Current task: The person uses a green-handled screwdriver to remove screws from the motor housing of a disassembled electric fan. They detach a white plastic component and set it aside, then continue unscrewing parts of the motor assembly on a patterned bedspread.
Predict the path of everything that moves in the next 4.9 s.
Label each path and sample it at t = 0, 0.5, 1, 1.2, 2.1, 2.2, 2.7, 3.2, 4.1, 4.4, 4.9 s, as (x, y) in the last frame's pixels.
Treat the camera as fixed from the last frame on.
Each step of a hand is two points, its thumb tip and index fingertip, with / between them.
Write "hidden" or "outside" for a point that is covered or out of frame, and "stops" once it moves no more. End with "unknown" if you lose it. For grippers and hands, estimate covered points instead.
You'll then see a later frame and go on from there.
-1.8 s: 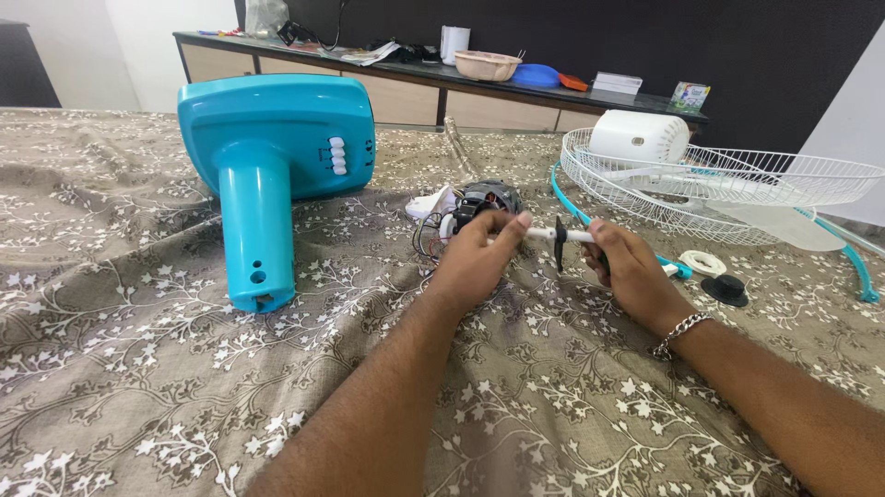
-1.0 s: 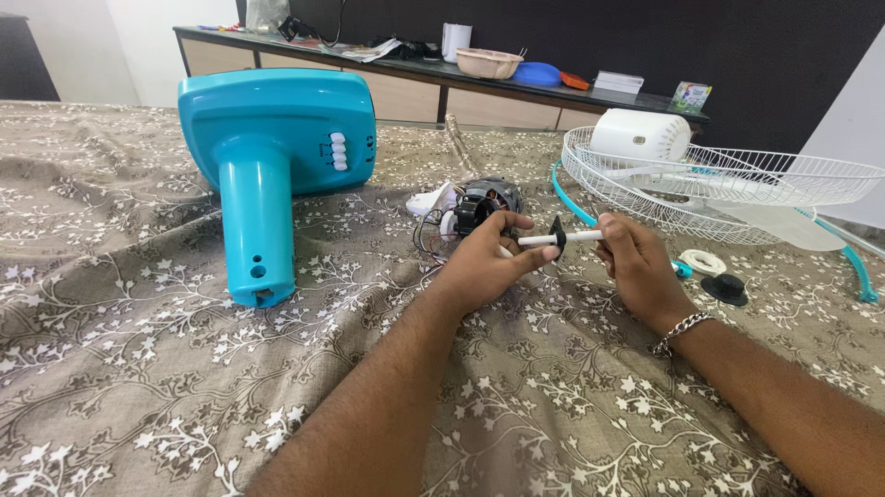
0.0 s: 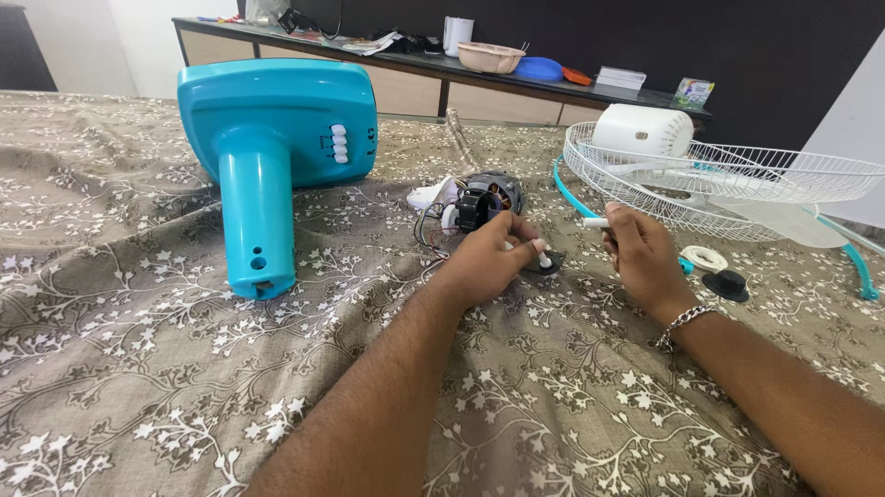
black gearbox cover with white shaft: (545, 261) (540, 257) (544, 245) (555, 200) (572, 236) (590, 223) (600, 228) stops
white plastic oscillation knob stem: (596, 222) (604, 207) (596, 231) (608, 223) (609, 226) (625, 214) (622, 204) (614, 254) (651, 221) (626, 236) (626, 236)
small white plastic gear: hidden hidden (505, 235) (512, 215) (529, 245) (526, 246) (551, 237) (594, 245) (632, 253) stops
left hand: (540, 246)/(529, 242) (524, 242)/(517, 244) (505, 207)/(516, 215) (506, 206)/(515, 218) (531, 226)/(532, 242) (524, 231)/(528, 240) (569, 236)/(558, 233) (599, 249)/(586, 228) (574, 258)/(556, 233) (567, 241)/(545, 223) (502, 215)/(465, 167)
right hand: (616, 208)/(600, 240) (600, 214)/(586, 220) (579, 229)/(570, 248) (593, 218)/(574, 233) (586, 225)/(590, 248) (601, 210)/(611, 239) (592, 212)/(616, 206) (600, 217)/(599, 274) (631, 231)/(634, 238) (614, 227)/(621, 216) (589, 248)/(587, 229)

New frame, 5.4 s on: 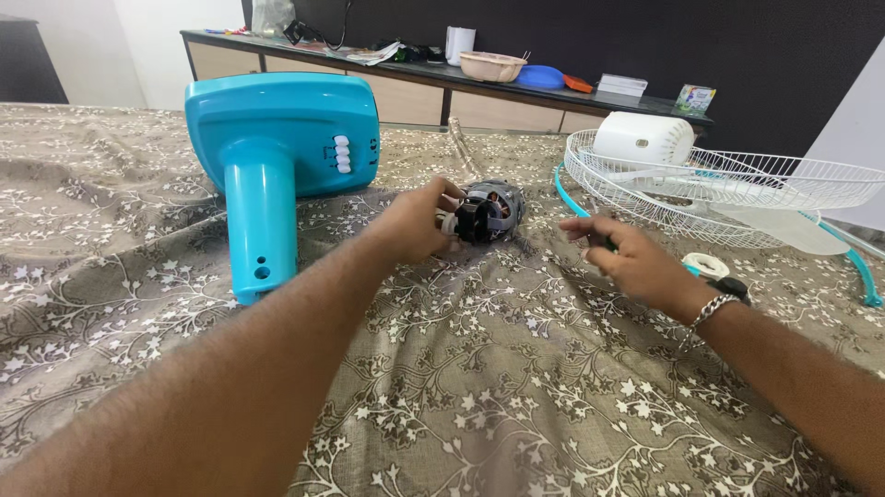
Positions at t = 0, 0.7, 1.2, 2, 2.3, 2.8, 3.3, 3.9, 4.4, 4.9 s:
fan motor assembly with black gearbox and white bracket: (481, 213) (479, 212) (478, 211) (512, 218) (505, 222) (505, 225) (494, 225) (490, 219) (492, 221) (498, 228)
green-handled screwdriver: (582, 258) (582, 258) (582, 258) hidden hidden hidden (584, 251) (578, 226) (574, 220) (578, 217)
left hand: (459, 251)/(460, 199) (444, 260)/(440, 204) (455, 250)/(451, 213) (522, 250)/(520, 190) (482, 233)/(517, 175) (506, 264)/(524, 189) (508, 261)/(511, 195) (506, 256)/(501, 187) (507, 261)/(502, 189) (508, 264)/(522, 193)
right hand: (587, 255)/(564, 234) (566, 270)/(554, 268) (569, 265)/(555, 261) (548, 228)/(553, 240) (539, 244)/(544, 239) (545, 239)/(545, 227) (570, 242)/(559, 218) (565, 230)/(564, 222) (574, 218)/(569, 220) (560, 222)/(584, 226)

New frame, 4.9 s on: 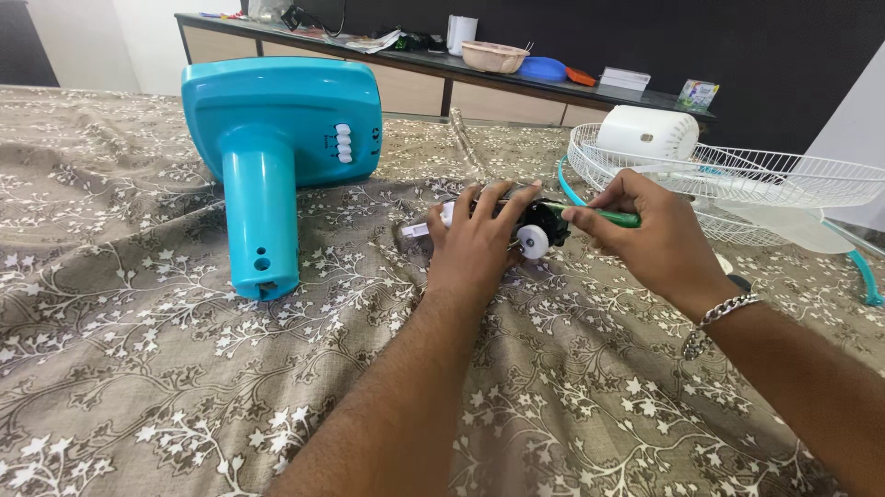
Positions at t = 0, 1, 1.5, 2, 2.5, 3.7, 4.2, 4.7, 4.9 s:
green-handled screwdriver: (592, 213) (573, 229) (582, 225) (584, 227) (577, 202) (578, 193) stops
left hand: (518, 260)/(535, 187) (515, 259)/(531, 190) (514, 259)/(530, 187) (514, 260)/(527, 186) (520, 254)/(517, 181) stops
right hand: (574, 218)/(598, 222) (572, 234)/(577, 246) (582, 217)/(565, 245) (580, 215)/(563, 244) (568, 204)/(574, 213) (577, 194)/(590, 184) (561, 198)/(570, 177) (581, 206)/(579, 186) (576, 199)/(574, 176)

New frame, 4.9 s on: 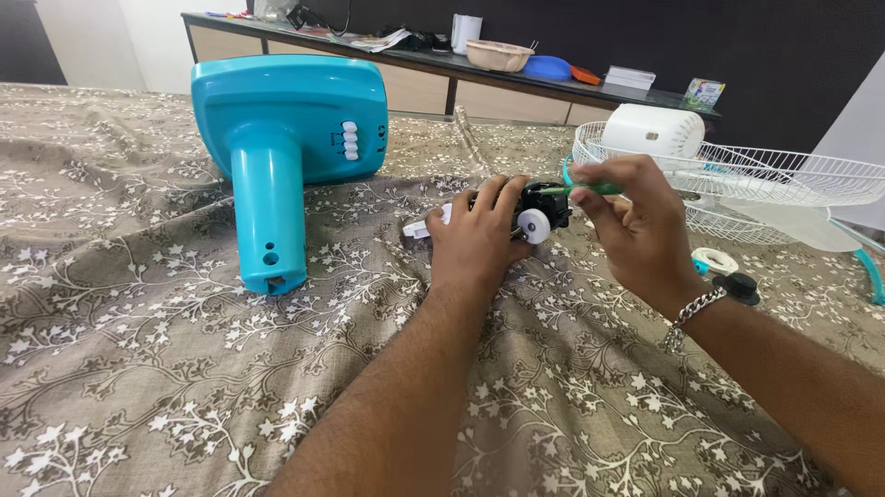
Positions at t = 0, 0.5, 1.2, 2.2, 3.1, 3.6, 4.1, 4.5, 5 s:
right hand: (579, 194)/(577, 172) (590, 193)/(596, 167) (581, 204)/(573, 180) (594, 197)/(589, 170) (600, 203)/(595, 171) (588, 203)/(585, 176) (571, 211)/(571, 180) (592, 205)/(596, 193) (569, 214)/(570, 190)

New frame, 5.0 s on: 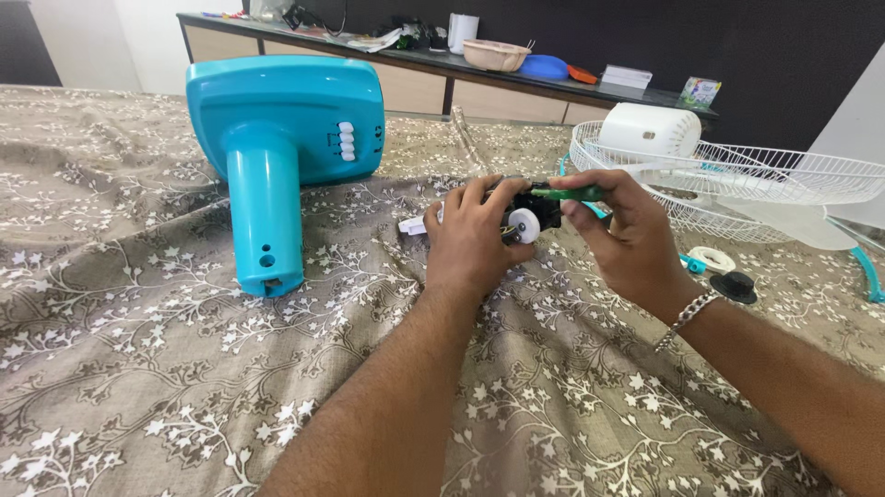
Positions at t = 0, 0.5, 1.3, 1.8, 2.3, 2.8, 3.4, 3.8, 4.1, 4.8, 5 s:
green-handled screwdriver: (568, 193) (591, 192) (557, 200) (552, 200) (553, 196) (553, 204) (548, 193) (547, 199) (553, 192) (546, 201) (552, 190)
left hand: (526, 261)/(523, 185) (533, 277)/(528, 186) stops
right hand: (566, 213)/(567, 189) (562, 208)/(575, 211) (543, 225)/(562, 218) (548, 231)/(569, 221) (553, 230)/(563, 218) (545, 222)/(560, 210) (542, 224)/(566, 217) (546, 230)/(564, 211) (549, 220)/(563, 216) (547, 229)/(561, 213) (549, 223)/(556, 206)

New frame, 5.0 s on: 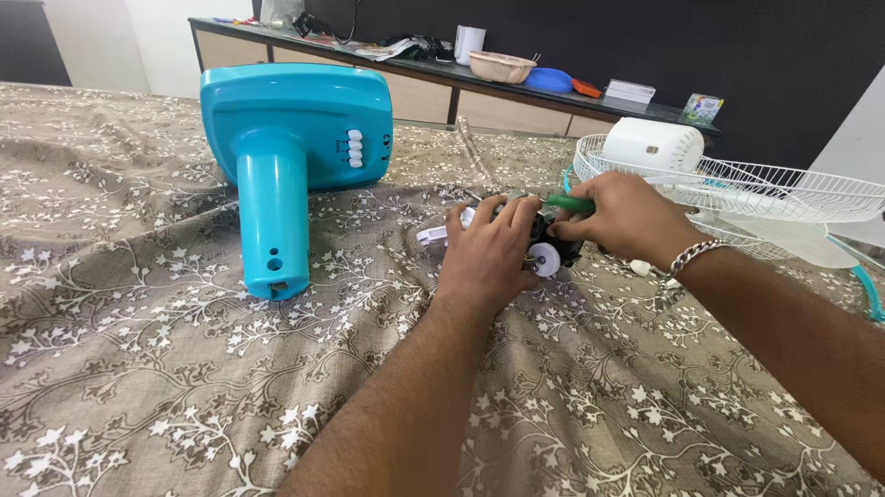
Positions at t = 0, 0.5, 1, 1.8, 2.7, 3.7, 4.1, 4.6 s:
fan motor assembly with black gearbox and white bracket: (520, 233) (519, 234) (520, 234) (520, 235) (524, 237) (525, 228) (531, 228) (542, 228)
green-handled screwdriver: (560, 203) (572, 205) (563, 217) (604, 202) (626, 245) (600, 248) (603, 246) (613, 239)
left hand: (536, 285)/(533, 203) (536, 286)/(539, 205) (533, 288)/(539, 205) (534, 292)/(540, 207) (536, 290)/(542, 208) (538, 268)/(540, 218) (559, 268)/(541, 225) (519, 263)/(533, 250)
right hand: (557, 236)/(564, 219) (555, 238)/(561, 231) (552, 242)/(572, 224) (583, 221)/(598, 212) (613, 270)/(624, 270) (573, 257)/(574, 262) (577, 250)/(577, 254) (588, 245)/(591, 241)

